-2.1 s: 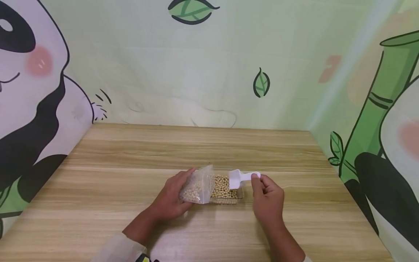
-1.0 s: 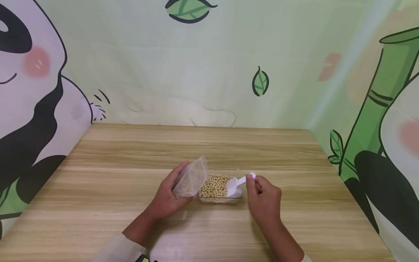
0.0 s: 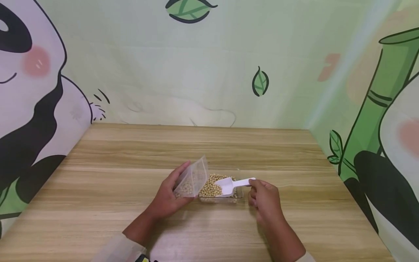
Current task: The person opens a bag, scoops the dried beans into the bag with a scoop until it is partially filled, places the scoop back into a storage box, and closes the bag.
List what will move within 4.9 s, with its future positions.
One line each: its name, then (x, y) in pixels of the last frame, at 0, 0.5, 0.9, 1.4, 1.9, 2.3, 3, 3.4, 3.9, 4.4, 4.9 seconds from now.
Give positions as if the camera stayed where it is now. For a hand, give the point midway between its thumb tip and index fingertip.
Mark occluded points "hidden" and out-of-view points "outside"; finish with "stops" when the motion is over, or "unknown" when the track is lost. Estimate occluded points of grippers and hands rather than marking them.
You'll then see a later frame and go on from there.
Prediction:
white plastic scoop: (230, 186) (224, 187) (225, 186) (228, 185) (231, 182) (235, 180) (236, 176) (228, 174) (223, 175) (228, 174) (241, 174)
right hand: (241, 178) (241, 182) (244, 181) (247, 180) (249, 178) (254, 175) (255, 173) (248, 171) (245, 179) (253, 179) (252, 173)

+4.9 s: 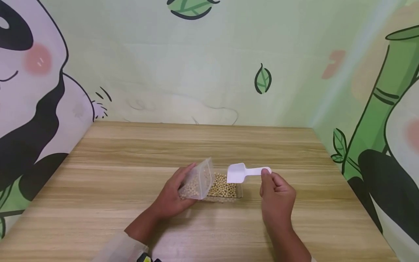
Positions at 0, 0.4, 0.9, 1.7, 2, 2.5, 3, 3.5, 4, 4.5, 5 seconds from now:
white plastic scoop: (243, 172) (240, 180) (238, 184) (228, 187) (225, 187) (224, 187) (227, 184) (229, 182) (233, 178) (238, 174) (234, 173)
right hand: (255, 172) (237, 178) (241, 177) (238, 181) (235, 182) (236, 181) (242, 179) (247, 178) (250, 175) (258, 171) (255, 169)

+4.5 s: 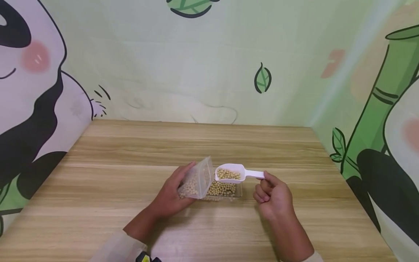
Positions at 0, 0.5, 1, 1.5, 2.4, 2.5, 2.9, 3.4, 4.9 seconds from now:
white plastic scoop: (237, 173) (234, 172) (225, 173) (222, 173) (241, 167) (244, 167) (239, 178) (237, 182) (222, 187)
right hand: (257, 171) (254, 168) (245, 170) (245, 178) (263, 172) (260, 171) (240, 173) (235, 177) (233, 182)

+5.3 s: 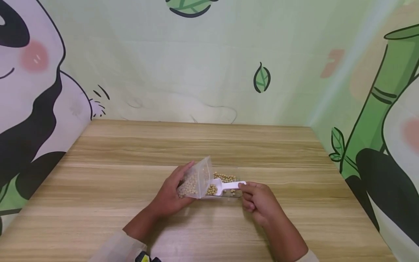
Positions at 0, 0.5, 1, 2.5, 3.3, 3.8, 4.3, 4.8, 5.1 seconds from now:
white plastic scoop: (221, 187) (223, 185) (224, 184) (235, 172) (233, 171) (225, 172) (223, 172) (230, 171) (241, 165)
right hand: (234, 183) (238, 179) (241, 178) (256, 169) (254, 169) (245, 170) (249, 178) (254, 172) (265, 171)

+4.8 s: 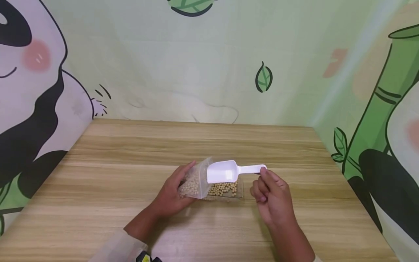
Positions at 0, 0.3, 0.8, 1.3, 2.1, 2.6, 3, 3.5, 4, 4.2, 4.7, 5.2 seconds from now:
white plastic scoop: (231, 171) (243, 165) (241, 178) (239, 184) (230, 185) (224, 187) (222, 187) (223, 186) (225, 186) (226, 185) (228, 183) (231, 177)
right hand: (256, 172) (266, 172) (246, 171) (236, 177) (240, 180) (234, 185) (232, 184) (236, 182) (238, 181) (239, 180) (242, 179) (248, 175)

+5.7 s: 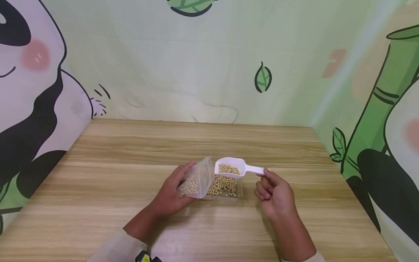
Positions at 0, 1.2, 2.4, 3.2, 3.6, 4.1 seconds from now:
clear plastic zip bag: (197, 180) (194, 181) (185, 174) (180, 179) stops
white plastic scoop: (237, 168) (223, 175) (235, 170) (229, 184) stops
left hand: (195, 174) (195, 175) (187, 168) (183, 166) stops
right hand: (257, 168) (239, 175) (251, 167) (248, 179) (245, 180) (254, 177)

